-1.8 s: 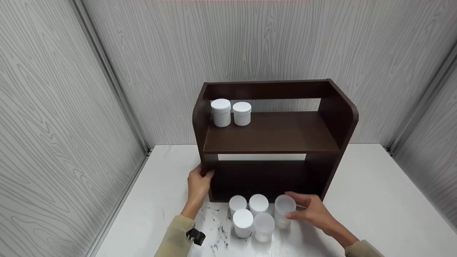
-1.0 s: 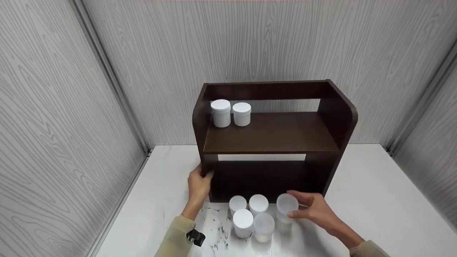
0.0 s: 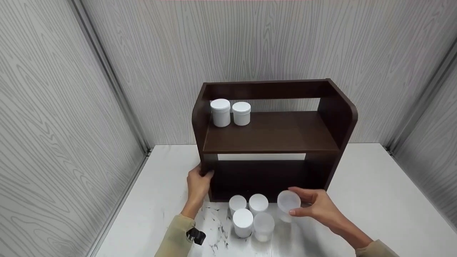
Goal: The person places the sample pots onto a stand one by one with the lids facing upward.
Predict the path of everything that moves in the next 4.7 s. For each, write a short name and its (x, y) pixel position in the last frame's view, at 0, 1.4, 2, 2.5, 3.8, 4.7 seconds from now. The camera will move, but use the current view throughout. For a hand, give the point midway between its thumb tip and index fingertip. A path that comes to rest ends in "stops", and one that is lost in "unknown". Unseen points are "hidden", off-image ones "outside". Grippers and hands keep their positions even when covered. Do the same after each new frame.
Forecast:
translucent plastic sample pot: (288, 206) (290, 198) (290, 192) (289, 183) (281, 149) (273, 124)
right hand: (286, 196) (289, 190) (289, 183) (287, 174) (279, 140) (271, 113)

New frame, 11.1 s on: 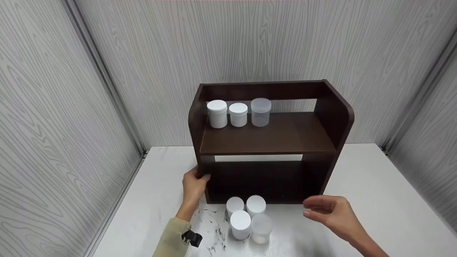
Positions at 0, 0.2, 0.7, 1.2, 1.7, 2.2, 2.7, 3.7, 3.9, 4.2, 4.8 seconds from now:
right hand: (301, 204) (298, 209) (287, 219) (274, 222) (266, 220) (263, 220) (263, 219) (261, 220) (260, 219) (263, 220) (264, 221)

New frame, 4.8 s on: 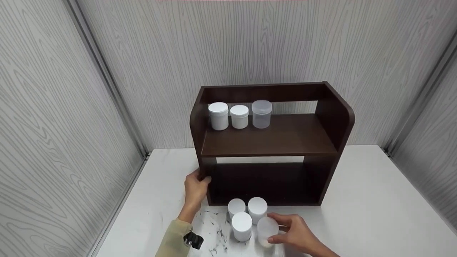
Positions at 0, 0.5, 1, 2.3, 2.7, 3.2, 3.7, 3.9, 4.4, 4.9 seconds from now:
translucent plastic sample pot: (267, 232) (267, 232) (268, 232) (270, 232) (272, 229) (274, 224) (277, 217) (279, 213) (281, 204) (282, 193)
right hand: (265, 223) (265, 223) (266, 222) (268, 221) (270, 219) (272, 215) (275, 208) (276, 204) (279, 195) (280, 184)

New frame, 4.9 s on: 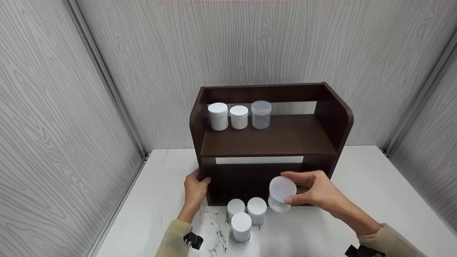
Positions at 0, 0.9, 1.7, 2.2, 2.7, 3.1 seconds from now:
translucent plastic sample pot: (281, 193) (287, 164) (287, 141) (287, 129) (287, 122) (287, 119)
right hand: (280, 184) (286, 154) (286, 130) (284, 117) (285, 110) (286, 106)

